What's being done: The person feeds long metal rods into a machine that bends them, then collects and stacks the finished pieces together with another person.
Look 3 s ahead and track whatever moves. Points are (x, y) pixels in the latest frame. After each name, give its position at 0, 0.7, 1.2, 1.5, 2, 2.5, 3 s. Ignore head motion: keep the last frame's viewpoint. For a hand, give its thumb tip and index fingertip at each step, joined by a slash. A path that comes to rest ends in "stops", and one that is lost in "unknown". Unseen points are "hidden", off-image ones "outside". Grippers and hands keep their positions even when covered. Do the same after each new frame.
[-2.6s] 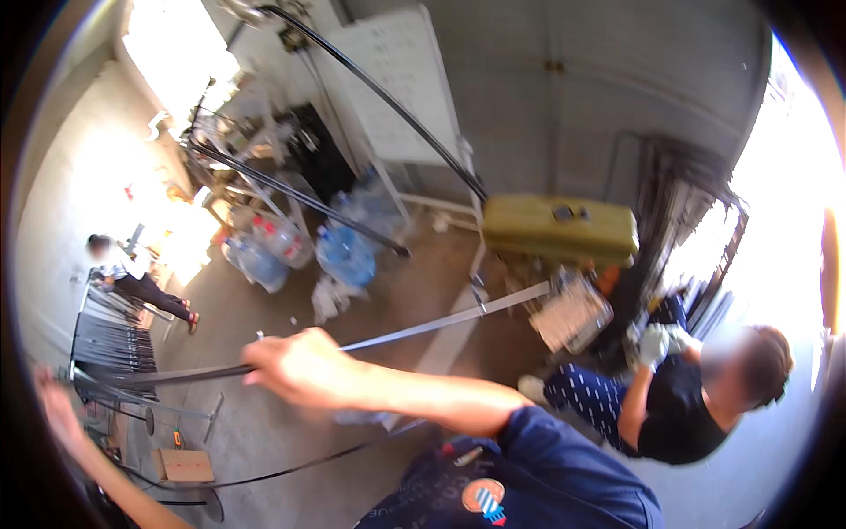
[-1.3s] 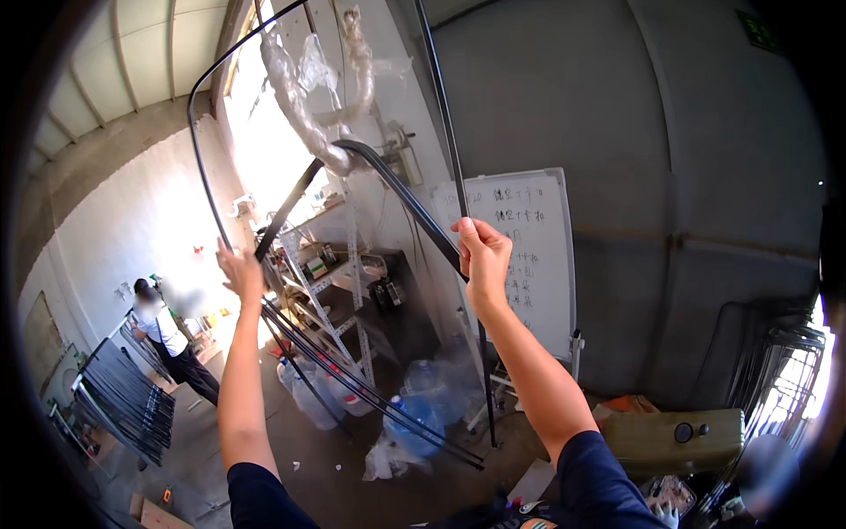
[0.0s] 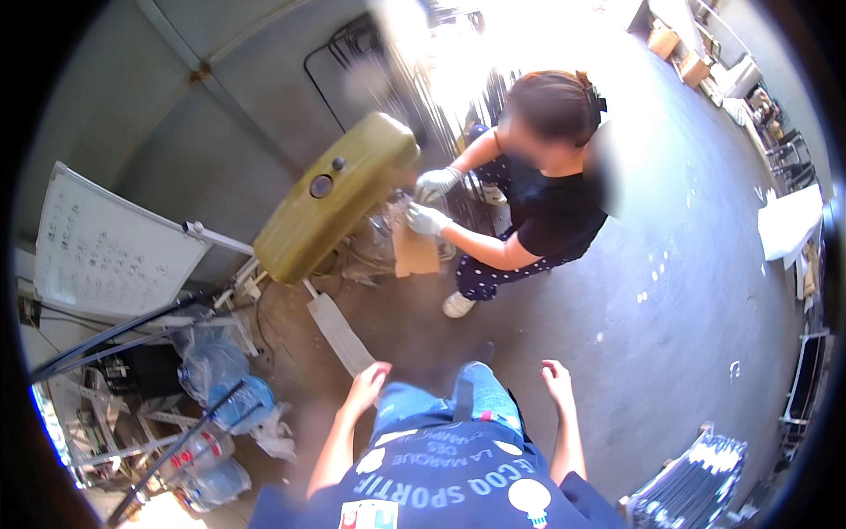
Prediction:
black U-shaped metal rod: hidden hidden (499, 64) (499, 64) (508, 59) (524, 34) (529, 8)
left hand: (383, 376)/(387, 369) (624, 239)/(628, 237) (630, 192)/(631, 187) (618, 158)/(618, 155) (608, 130)/(605, 130) (611, 141)/(608, 141) (609, 132)/(606, 131)
right hand: (540, 370)/(540, 362) (627, 309)/(622, 301) (643, 193)/(637, 191) (606, 128)/(600, 127) (526, 81)/(524, 78) (528, 55)/(538, 60) (523, 23)/(532, 24)

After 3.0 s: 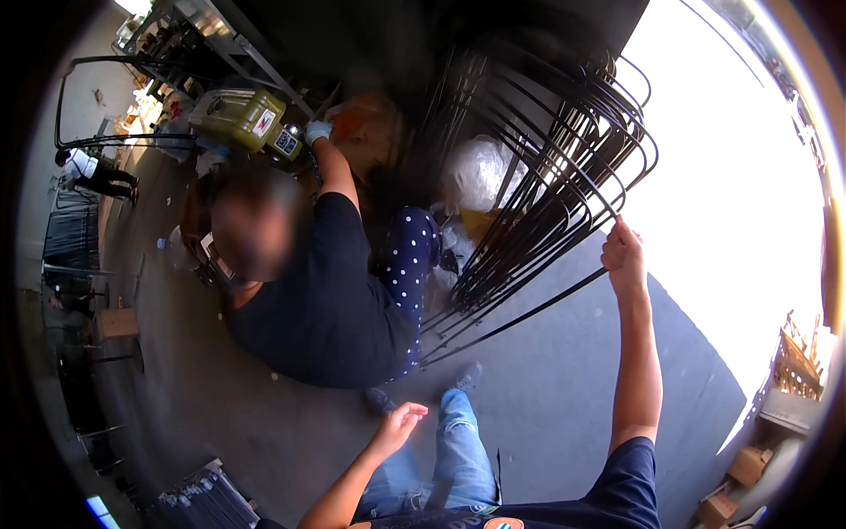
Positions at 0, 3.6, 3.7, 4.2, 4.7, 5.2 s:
black U-shaped metal rod: (587, 183) (137, 426) (122, 417) (107, 409) (95, 379) (92, 310)
left hand: (418, 416)/(425, 411) (87, 365)/(86, 371) (70, 375)/(73, 377) (56, 389)/(58, 386) unknown
right hand: (619, 218)/(625, 240) (169, 480)/(181, 484) (166, 464)/(177, 465) (157, 426)/(160, 421) (145, 386)/(146, 380) (142, 337)/(145, 331)

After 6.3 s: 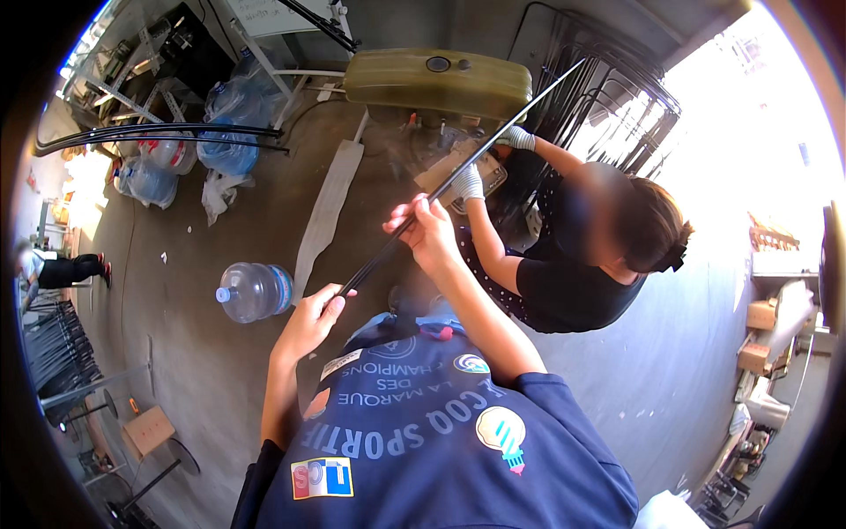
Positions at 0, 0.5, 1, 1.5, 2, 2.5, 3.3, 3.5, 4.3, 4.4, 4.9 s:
black U-shaped metal rod: (375, 259) (372, 249) (371, 242) (370, 243) (368, 242) (365, 238) (364, 246) (361, 244) (362, 251) stops
left hand: (343, 300)/(350, 299) (354, 279)/(345, 291) (348, 280)/(333, 300) (347, 280)/(331, 300) (346, 277)/(330, 297) (345, 272)/(328, 292) (344, 280)/(329, 299) (343, 277)/(328, 296) (342, 282)/(330, 301) stops
right hand: (421, 198)/(416, 204) (399, 203)/(393, 216) (408, 186)/(401, 196) (404, 188)/(398, 197) (404, 185)/(398, 195) (405, 180)/(399, 190) (400, 188)/(394, 198) (399, 187)/(395, 195) (398, 192)/(393, 201) stops

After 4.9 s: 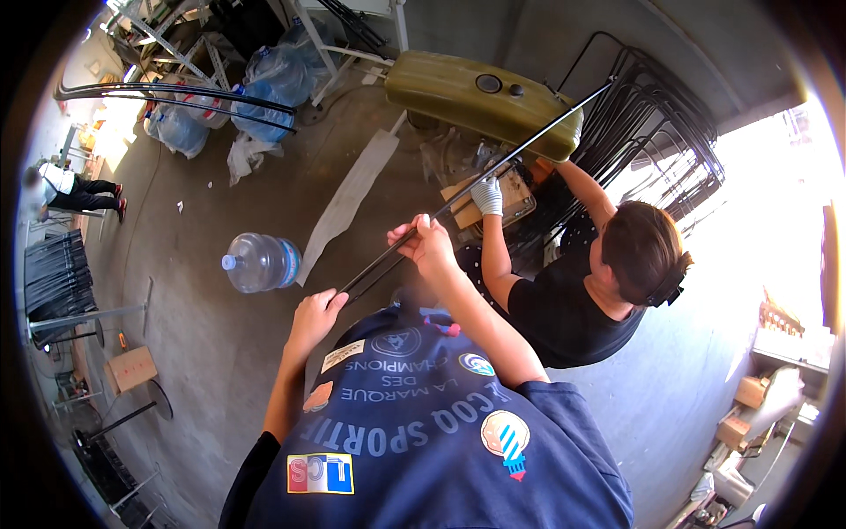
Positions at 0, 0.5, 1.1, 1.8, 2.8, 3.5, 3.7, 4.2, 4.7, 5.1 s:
black U-shaped metal rod: (371, 266) (371, 269) (370, 260) (372, 260) (371, 262) (326, 284) (269, 328) (131, 455) hidden hidden
left hand: (346, 294)/(331, 308) (347, 297)/(332, 309) (344, 289)/(328, 302) (345, 292)/(329, 305) (344, 292)/(328, 305) (297, 318)/(281, 329) (252, 356)/(233, 367) (139, 469)/(129, 465) unknown
right hand: (421, 214)/(414, 223) (420, 216)/(413, 225) (419, 205)/(412, 214) (420, 209)/(413, 217) (418, 211)/(412, 220) (375, 226)/(372, 244) (310, 269)/(311, 299) (124, 424)/(144, 444) unknown

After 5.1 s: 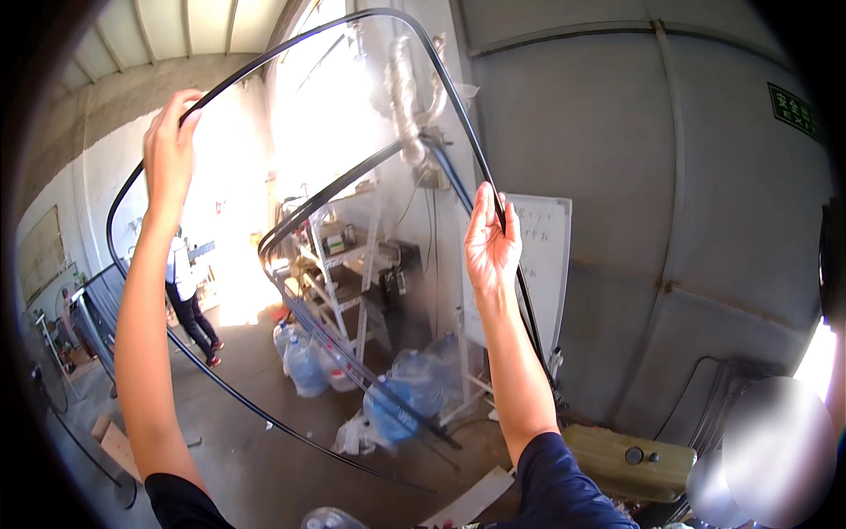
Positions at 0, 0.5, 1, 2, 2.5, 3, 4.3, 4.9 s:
black U-shaped metal rod: (271, 56) (365, 124) (366, 321) hidden hidden hidden hidden hidden
left hand: (194, 110)/(197, 92) (307, 146)/(315, 136) (407, 281)/(409, 264) unknown
right hand: (515, 206)/(504, 198) (485, 240)/(466, 236) (488, 455)/(470, 456) unknown

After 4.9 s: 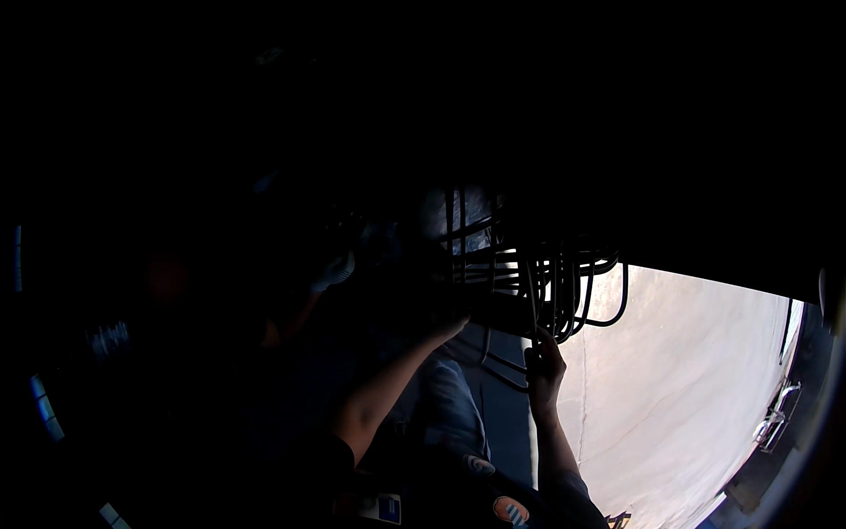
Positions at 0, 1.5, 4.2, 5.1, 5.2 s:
black U-shaped metal rod: (533, 304) outside (142, 524) (82, 337) (102, 345)
left hand: (465, 317)/(464, 307) (392, 286)/(390, 273) (178, 411)/(180, 406) (106, 354)/(106, 348) (108, 350)/(111, 354)
right hand: (530, 352)/(536, 326) (721, 505)/(735, 485) unknown

